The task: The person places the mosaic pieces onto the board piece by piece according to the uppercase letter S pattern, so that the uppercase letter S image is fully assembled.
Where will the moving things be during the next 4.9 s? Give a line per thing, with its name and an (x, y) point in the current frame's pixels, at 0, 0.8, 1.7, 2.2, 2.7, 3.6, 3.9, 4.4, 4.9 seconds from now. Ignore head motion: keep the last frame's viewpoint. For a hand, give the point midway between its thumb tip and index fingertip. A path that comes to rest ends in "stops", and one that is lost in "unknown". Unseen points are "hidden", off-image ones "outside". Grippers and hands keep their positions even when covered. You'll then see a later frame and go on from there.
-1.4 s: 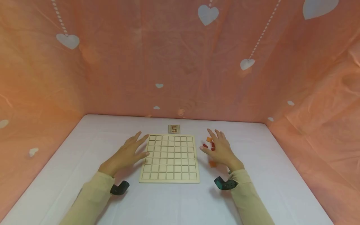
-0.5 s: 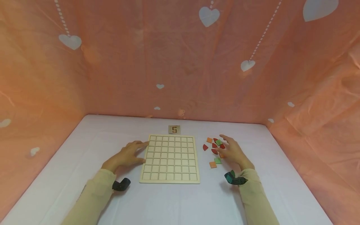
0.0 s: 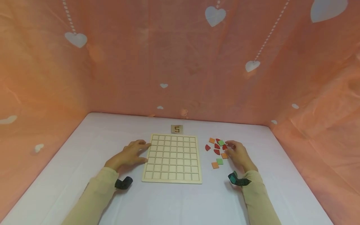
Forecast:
red quarter-circle tile: (224, 148) (226, 148) (218, 142) (209, 140) (200, 141) (186, 141) (181, 142) stops
right hand: (223, 147) (224, 149) (215, 142) (208, 140) (199, 141) (184, 140) (180, 142) stops

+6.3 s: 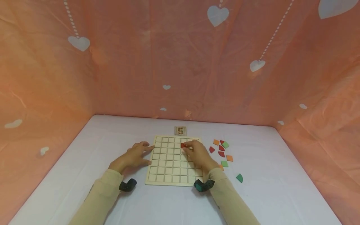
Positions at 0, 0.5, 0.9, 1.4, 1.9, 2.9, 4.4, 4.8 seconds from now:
orange square tile: (216, 142) (216, 142) (216, 142) (216, 142) (216, 142) (216, 142) (187, 139) (181, 141)
right hand: (181, 146) (195, 138) (207, 135) (212, 136) (212, 138) (215, 142) (187, 140) (180, 140)

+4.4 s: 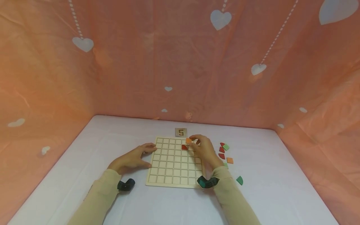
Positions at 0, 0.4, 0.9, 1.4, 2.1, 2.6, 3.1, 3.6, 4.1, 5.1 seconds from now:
orange square tile: (188, 141) (182, 142) (180, 145) stops
right hand: (188, 141) (181, 142) (177, 144) (176, 146) (176, 147) (176, 146) (180, 144) (192, 141) (204, 143) (208, 150)

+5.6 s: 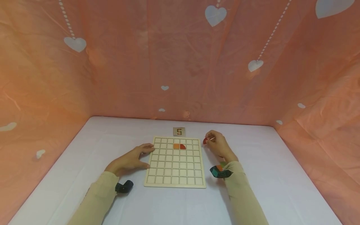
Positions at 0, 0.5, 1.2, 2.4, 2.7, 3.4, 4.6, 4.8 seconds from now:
red quarter-circle tile: (205, 141) (199, 142) (191, 142) (170, 143) (169, 146) stops
right hand: (205, 140) (197, 141) (189, 141) (168, 142) (167, 145) stops

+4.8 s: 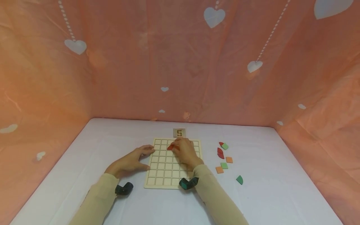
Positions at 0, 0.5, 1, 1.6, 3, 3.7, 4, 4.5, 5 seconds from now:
light green square tile: (225, 146) (225, 146) (225, 146) (225, 146) (225, 146) (225, 146) (220, 144) (209, 144) (196, 146)
right hand: (169, 147) (169, 145) (175, 146) (192, 149) (223, 147) (224, 147) (219, 145) (208, 144) (194, 147)

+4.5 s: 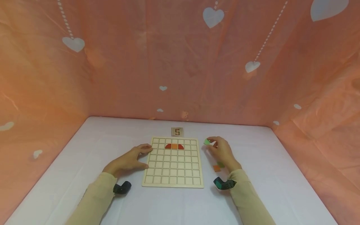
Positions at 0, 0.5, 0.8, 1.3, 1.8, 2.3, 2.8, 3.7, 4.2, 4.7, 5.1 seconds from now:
light green square tile: (207, 142) (194, 145) (187, 147) (176, 147) (170, 147) (169, 148) (168, 151) stops
right hand: (206, 143) (192, 146) (184, 148) (174, 148) (168, 147) (165, 150) stops

